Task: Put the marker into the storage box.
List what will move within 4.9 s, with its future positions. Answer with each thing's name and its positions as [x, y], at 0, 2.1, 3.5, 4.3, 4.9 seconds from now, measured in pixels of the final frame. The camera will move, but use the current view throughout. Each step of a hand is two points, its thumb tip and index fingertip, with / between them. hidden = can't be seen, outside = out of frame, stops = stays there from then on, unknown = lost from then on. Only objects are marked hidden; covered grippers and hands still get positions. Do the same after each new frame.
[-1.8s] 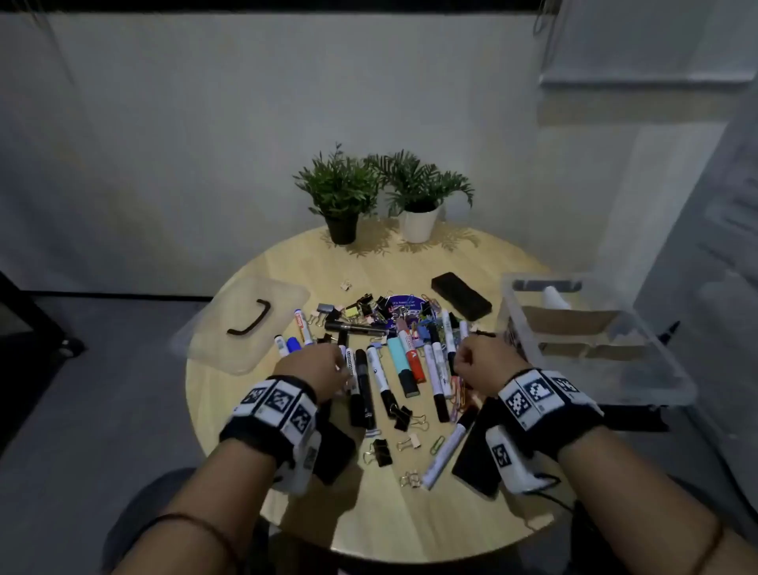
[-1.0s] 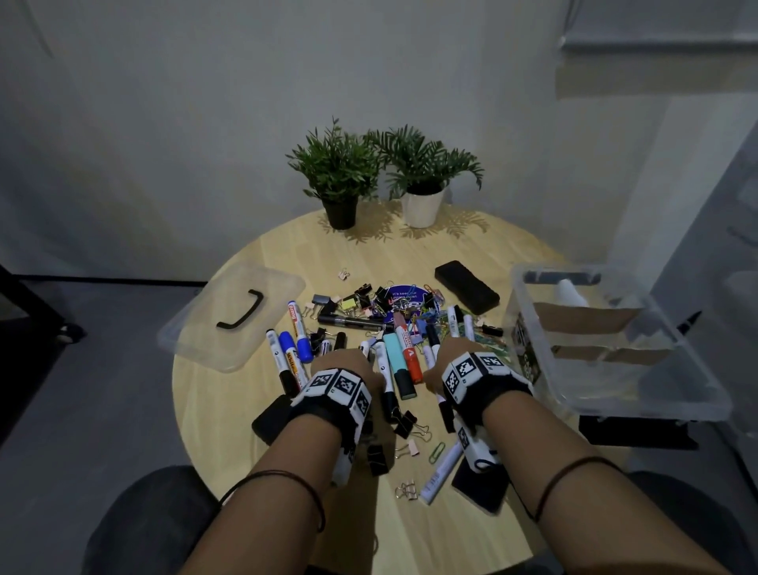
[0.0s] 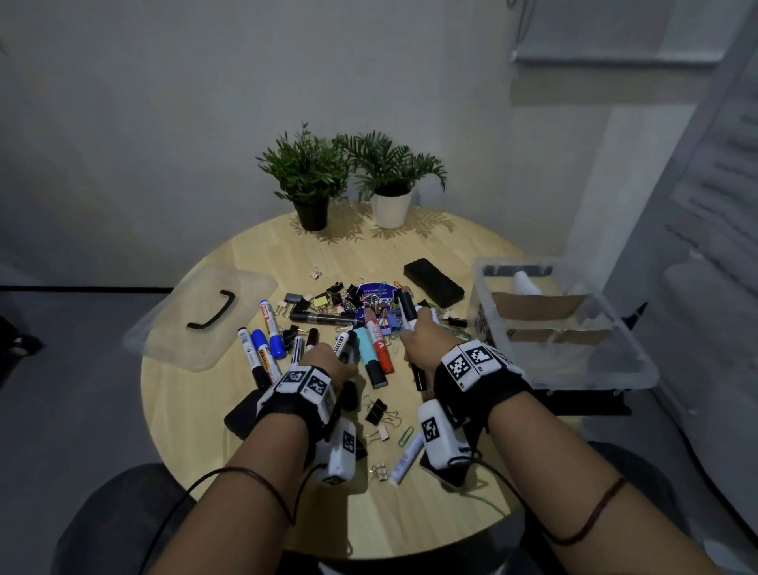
teal highlighter and red marker: [375, 352] [375, 352] [366, 328] [380, 336] [387, 357]
pair of white markers: [431, 317] [431, 317] [432, 321] [530, 332] [517, 325]
left hand: [360, 367]/[340, 370] [580, 350]/[568, 332] [363, 352]/[352, 302] [371, 353]/[372, 348] [376, 375]/[378, 369]
right hand: [405, 332]/[416, 320] [615, 342]/[613, 329] [430, 344]/[447, 337] [565, 344]/[555, 330] [537, 340]/[530, 336]

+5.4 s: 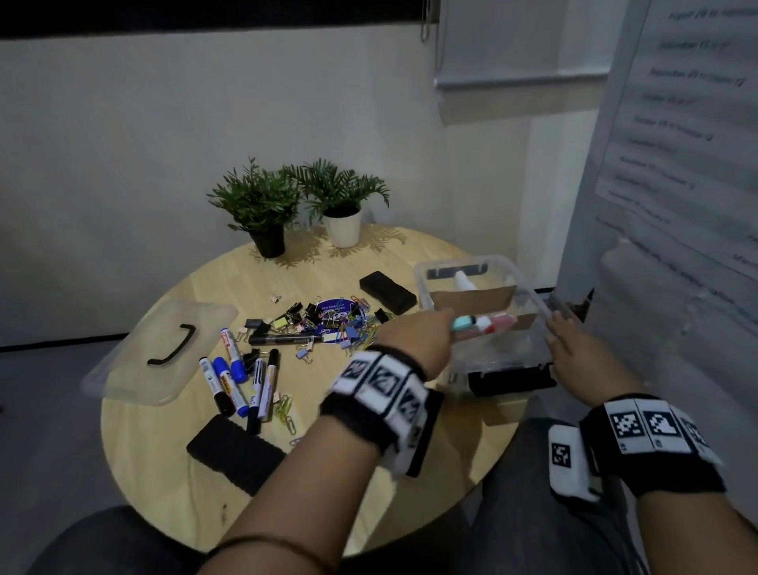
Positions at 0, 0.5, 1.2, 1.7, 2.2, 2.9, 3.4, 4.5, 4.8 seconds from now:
teal highlighter and red marker: [480, 322] [518, 347] [484, 352] stops
blue-capped and black-capped marker pair: [223, 387] [223, 387] [223, 387] [225, 373] [207, 355] [314, 358] [323, 376] [496, 355] [496, 355]
pair of black-and-white markers: [263, 388] [263, 388] [263, 388] [265, 371] [272, 351] [480, 333] hidden hidden hidden
thick white marker with black cap: [368, 430] [368, 430] [368, 430] [368, 430] [368, 430] [368, 430] [368, 430] [368, 430] [358, 452]
left hand: [441, 331]/[452, 324] [504, 326]/[505, 322] [194, 391]/[186, 399] [246, 385]/[208, 357] [213, 372]/[211, 386] [308, 379]/[314, 369] [310, 390]/[317, 385] [251, 343]/[259, 345] [226, 357]/[217, 364]
right hand: [550, 338]/[545, 319] [557, 339]/[547, 314] [259, 363]/[263, 374] [253, 388]/[287, 358] [268, 371]/[283, 354] [505, 342]/[485, 330] [543, 328]/[544, 318] [394, 363]/[379, 355] [374, 438]/[357, 431]

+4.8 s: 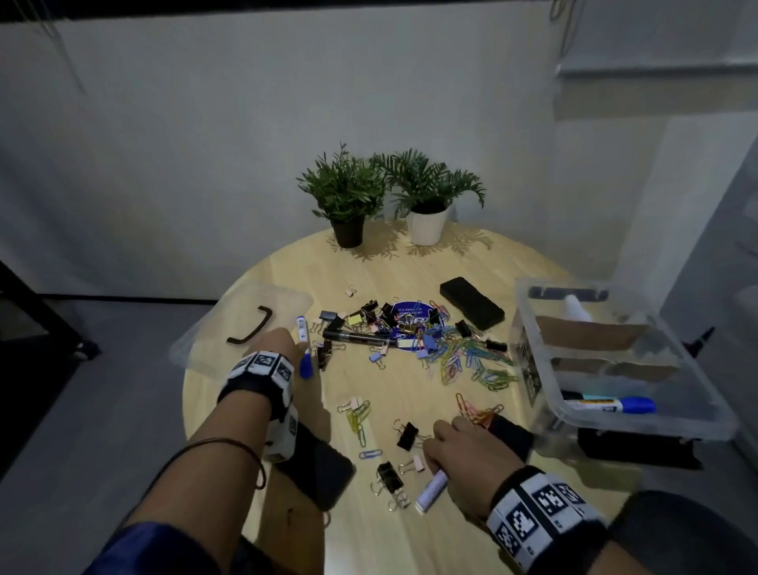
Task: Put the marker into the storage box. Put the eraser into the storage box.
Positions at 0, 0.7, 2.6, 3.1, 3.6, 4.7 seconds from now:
white marker with blue cap: [304, 346] [364, 313] [658, 400] [612, 393] stops
thick white marker with black cap: [436, 486] [449, 395] hidden hidden hidden hidden
long black marker: [356, 338] [373, 340] hidden hidden hidden hidden
black whiteboard eraser: [315, 467] [315, 467] [315, 467] [315, 467] [322, 475] [502, 436]
black eraser with white stripe: [508, 440] [508, 440] [508, 440] [508, 440] [488, 482] [527, 442]
left hand: [301, 349]/[290, 353] [344, 328]/[348, 320] [642, 397]/[621, 382] [398, 402]/[404, 391] [317, 490]/[340, 441] [524, 489]/[512, 380]
right hand: [454, 472]/[433, 459] [443, 400]/[437, 410] [674, 373]/[687, 355] [563, 374]/[545, 348] [500, 515]/[462, 458] [500, 418]/[508, 390]

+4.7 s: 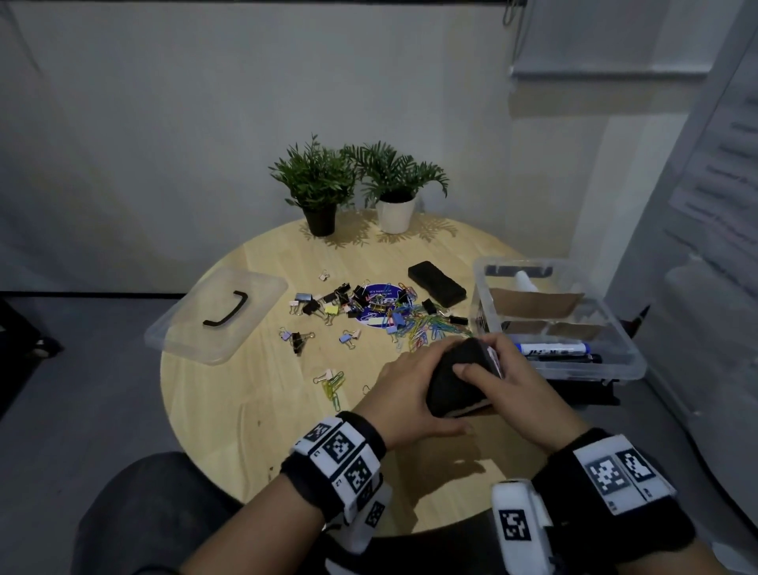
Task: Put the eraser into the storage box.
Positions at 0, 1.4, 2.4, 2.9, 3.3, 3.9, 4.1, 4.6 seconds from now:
black whiteboard eraser: [455, 377] [326, 283] [453, 329] [532, 270] [577, 268] [556, 299] [559, 300] [545, 309]
black eraser with white stripe: [477, 387] [344, 277] [468, 326] [531, 239] [579, 251] [558, 285] [561, 288] [547, 300]
black eraser with yellow stripe: [437, 283] [381, 276] [477, 319] [539, 231] [571, 235] [553, 275] [556, 277] [547, 292]
left hand: [475, 424]/[465, 336] [361, 309]/[341, 277] [463, 358]/[456, 292] [457, 246]/[455, 242] [530, 278]/[521, 233] [527, 308]/[525, 263] [528, 312]/[525, 267] [526, 309]/[522, 279]
right hand: [454, 366]/[462, 345] [371, 290]/[381, 260] [432, 329]/[449, 289] [564, 264]/[569, 214] [589, 284]/[597, 224] [584, 316]/[572, 269] [589, 316]/[575, 274] [568, 319]/[580, 301]

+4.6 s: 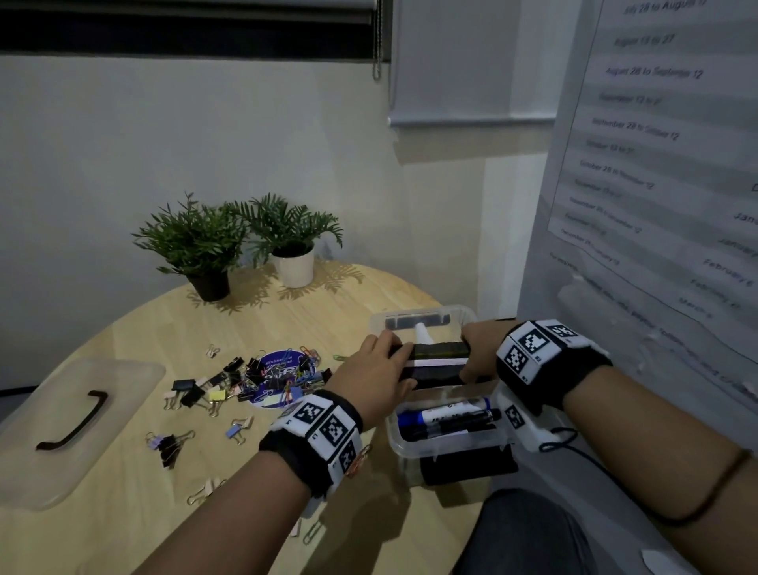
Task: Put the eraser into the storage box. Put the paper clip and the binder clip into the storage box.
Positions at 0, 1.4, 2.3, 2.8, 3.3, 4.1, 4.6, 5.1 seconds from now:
black eraser with yellow stripe: [438, 350] hidden hidden hidden hidden hidden hidden [426, 382]
black binder clip: hidden hidden [264, 498] [277, 476] hidden hidden hidden hidden
black binder clip: hidden hidden [248, 568] [248, 568] [246, 558] [163, 499] hidden hidden
small pale binder clip: hidden hidden outside outside outside outside [246, 558] hidden
black binder clip: [169, 449] [169, 449] [169, 449] [169, 449] [169, 449] [169, 449] [169, 448] [179, 466]
left hand: [416, 375]/[412, 340] [420, 389]/[420, 388] [201, 487]/[212, 467] [192, 479]/[188, 480] [267, 570]/[246, 542] [177, 490]/[187, 496] [172, 458]/[173, 421] [176, 464]/[180, 453]
right hand: [461, 378]/[472, 353] [437, 373]/[443, 372] [255, 510]/[252, 493] [273, 489]/[270, 483] [285, 527]/[285, 527] outside [217, 569]/[233, 552] [227, 436]/[234, 415]

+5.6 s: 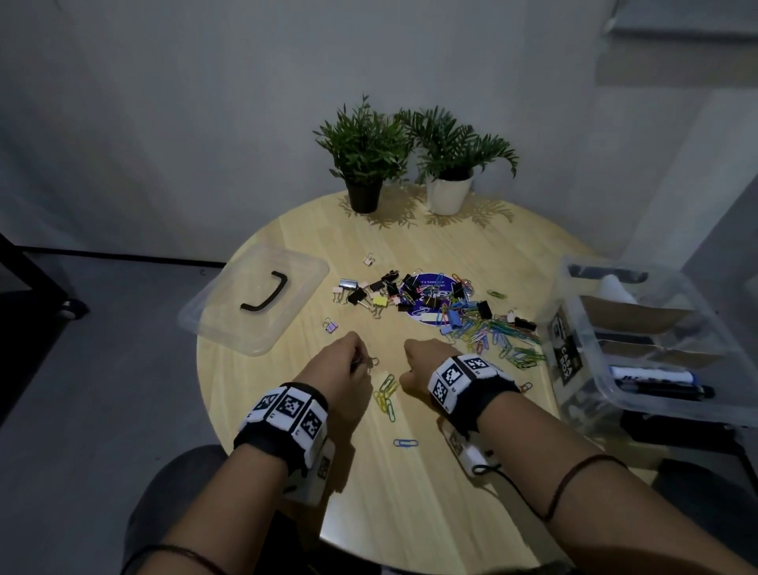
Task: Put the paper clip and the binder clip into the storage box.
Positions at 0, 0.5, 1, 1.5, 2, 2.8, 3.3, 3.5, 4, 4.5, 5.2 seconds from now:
black binder clip: [359, 360] [444, 312] [434, 330] hidden hidden hidden hidden hidden hidden hidden hidden
left hand: [365, 361]/[368, 356] [462, 308]/[465, 314] [452, 328]/[456, 332] [593, 253]/[589, 256] [577, 297]/[566, 285] [335, 356]/[342, 338] [368, 372]/[362, 359] [374, 352]/[370, 351] [451, 321]/[435, 318] [441, 344]/[434, 338] [425, 286]/[429, 284]
right hand: [402, 374]/[413, 366] [574, 245]/[592, 238] [572, 274]/[571, 277] [617, 340]/[618, 317] [618, 351]/[612, 333] [514, 325]/[514, 319] [520, 326]/[514, 327] [513, 330]/[513, 323] [506, 297]/[501, 299] [467, 312]/[477, 313] [440, 331]/[449, 312]

